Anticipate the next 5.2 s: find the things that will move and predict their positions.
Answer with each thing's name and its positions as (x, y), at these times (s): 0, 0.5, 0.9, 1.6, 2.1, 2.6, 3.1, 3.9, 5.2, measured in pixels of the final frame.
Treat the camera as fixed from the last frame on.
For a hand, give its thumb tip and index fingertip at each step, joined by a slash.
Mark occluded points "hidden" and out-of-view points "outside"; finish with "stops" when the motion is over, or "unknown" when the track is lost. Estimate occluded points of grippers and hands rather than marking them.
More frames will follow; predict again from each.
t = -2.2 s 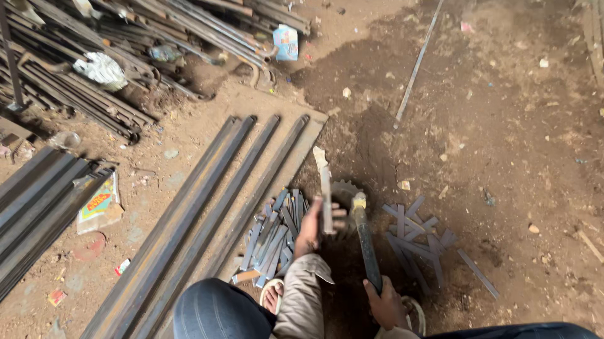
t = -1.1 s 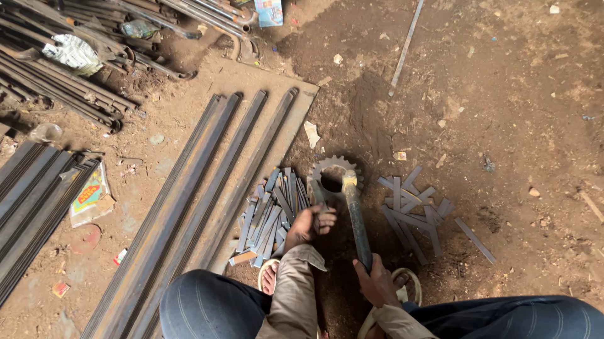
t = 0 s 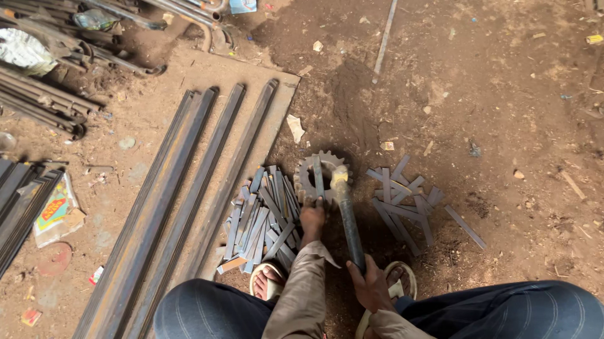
hammer with dark handle: (348, 218) (341, 205) (358, 208) (357, 208) (359, 210) (353, 205) (357, 216) (356, 215) (325, 198)
short flat metal strip: (318, 179) (322, 188) (319, 186) (318, 181) (320, 175) (321, 177) (316, 185) (306, 186) (300, 197)
left hand: (323, 196)/(317, 200) (324, 200)/(313, 209) (322, 201)/(314, 209) (309, 180)/(326, 190) (320, 199)/(317, 201) (323, 206)/(319, 212) (314, 202)/(310, 208) (303, 203)/(307, 211) (303, 210)/(306, 222)
right hand: (350, 263)/(357, 260) (347, 251)/(352, 241) (357, 251)/(364, 246) (354, 251)/(360, 252) (359, 253)/(365, 261) (352, 257)/(360, 255) (358, 258)/(369, 266) (354, 260)/(360, 266) (342, 237)/(352, 214)

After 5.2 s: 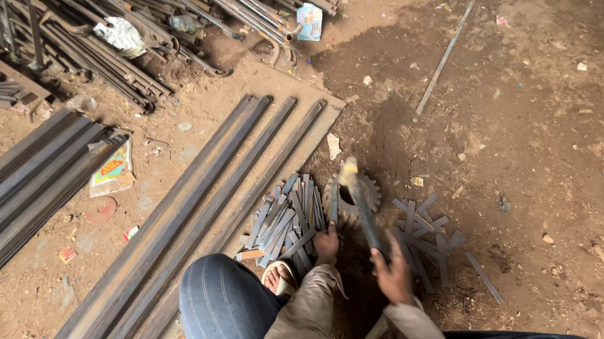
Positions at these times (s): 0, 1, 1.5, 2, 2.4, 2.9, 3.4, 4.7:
hammer with dark handle: (362, 209) (385, 234) (386, 235) (384, 233) (385, 235) (384, 224) (372, 202) (389, 227)
short flat metal strip: (333, 205) (333, 200) (333, 199) (335, 196) (337, 195) (335, 195) (337, 190) (353, 191)
left hand: (334, 218)/(334, 231) (337, 213)/(339, 217) (342, 218)/(327, 215) (326, 194)/(347, 210) (334, 196)/(345, 211) (334, 210)/(336, 221) (337, 209)/(338, 223) (346, 187)/(359, 208)
right hand: (373, 248)/(385, 230) (390, 277)/(401, 258) (389, 278)/(400, 260) (386, 278)/(399, 258) (385, 279)/(398, 265) (376, 281)/(383, 268) (374, 252)/(383, 247) (391, 267)/(404, 256)

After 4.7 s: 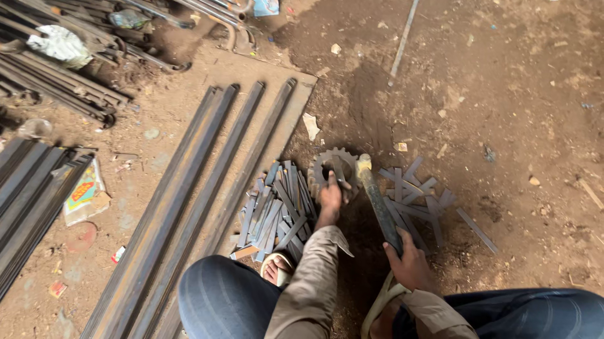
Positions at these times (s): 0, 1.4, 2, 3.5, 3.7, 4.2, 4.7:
short flat metal strip: hidden hidden hidden hidden hidden (339, 243) (347, 213)
left hand: (330, 170)/(347, 189) (339, 179)/(344, 194) (359, 163)/(361, 178) (282, 209)/(277, 206) (286, 244)/(287, 241) (344, 281)/(344, 264) (343, 226)/(345, 219)
right hand: (386, 243)/(398, 229) (382, 243)/(397, 230) (381, 250)/(395, 236) (366, 243)/(388, 235) (365, 234)/(385, 215) (362, 250)/(378, 226) (363, 250)/(382, 222)

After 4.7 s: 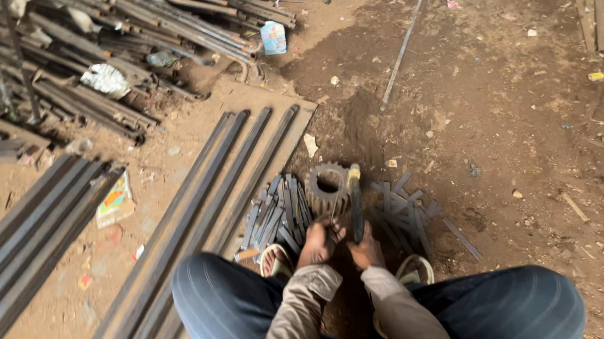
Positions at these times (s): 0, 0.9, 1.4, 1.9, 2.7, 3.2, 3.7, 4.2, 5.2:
hammer with dark handle: (357, 202) (361, 215) (358, 224) (359, 222) (361, 219) (377, 190) (341, 188) (334, 194) (356, 219)
short flat metal strip: (335, 209) (334, 192) hidden hidden (314, 191) (321, 191) (324, 193) (324, 195) (312, 200)
left hand: (331, 220)/(333, 214) (329, 198)/(322, 203) (347, 188)/(335, 184) (323, 195)/(321, 198) (306, 204)/(312, 212) (318, 205)/(316, 217) (321, 208)/(318, 223) (322, 211)/(323, 224) (313, 210)/(311, 218)
right hand: (349, 244)/(368, 220) (353, 257)/(370, 234) (350, 259)/(369, 244) unknown

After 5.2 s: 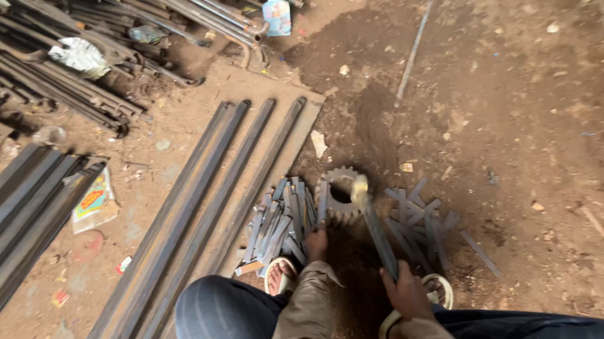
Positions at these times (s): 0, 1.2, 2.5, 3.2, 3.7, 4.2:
hammer with dark handle: (375, 228) (375, 233) (378, 231) (378, 229) (428, 198) (393, 208)
short flat metal strip: (323, 202) (335, 191) (347, 189) (345, 188) (349, 187) (343, 188)
left hand: (324, 214)/(321, 221) (333, 198)/(338, 196) (346, 194)/(346, 195) (347, 206)/(343, 212) (352, 212)/(348, 215) (347, 207)/(342, 216)
right hand: (382, 268)/(390, 272) (375, 282)/(385, 280) (375, 272)/(386, 269) (375, 271)/(384, 277) (399, 253)/(398, 243) (384, 255)/(391, 265)

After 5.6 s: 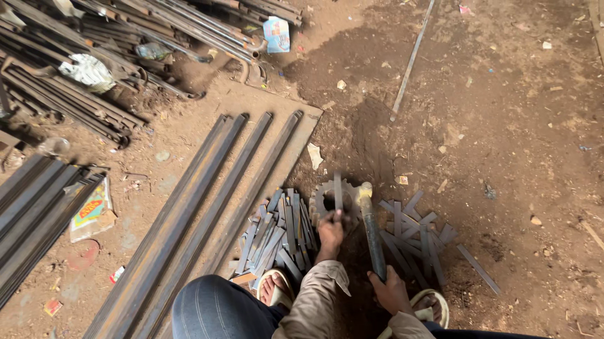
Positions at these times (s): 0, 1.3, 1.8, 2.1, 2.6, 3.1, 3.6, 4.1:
hammer with dark handle: (372, 231) (370, 230) (372, 228) (372, 227) (370, 229) (369, 232) (368, 227) (358, 218)
short flat metal strip: (338, 194) (339, 194) (340, 193) (339, 199) (341, 204) (332, 209) (323, 214) (314, 219)
left hand: (342, 208)/(341, 211) (334, 196)/(346, 204) (333, 201)/(339, 200) (337, 200)/(344, 201) (337, 211)/(330, 210) (343, 196)/(338, 200) (346, 199)/(345, 196) (301, 233)/(298, 227)
right hand: (369, 271)/(377, 279) (365, 271)/(372, 278) (365, 269)/(372, 276) (366, 269)/(372, 275) (365, 269)/(371, 276) (363, 274)/(369, 274) (362, 268)/(367, 270) (353, 250)/(372, 235)

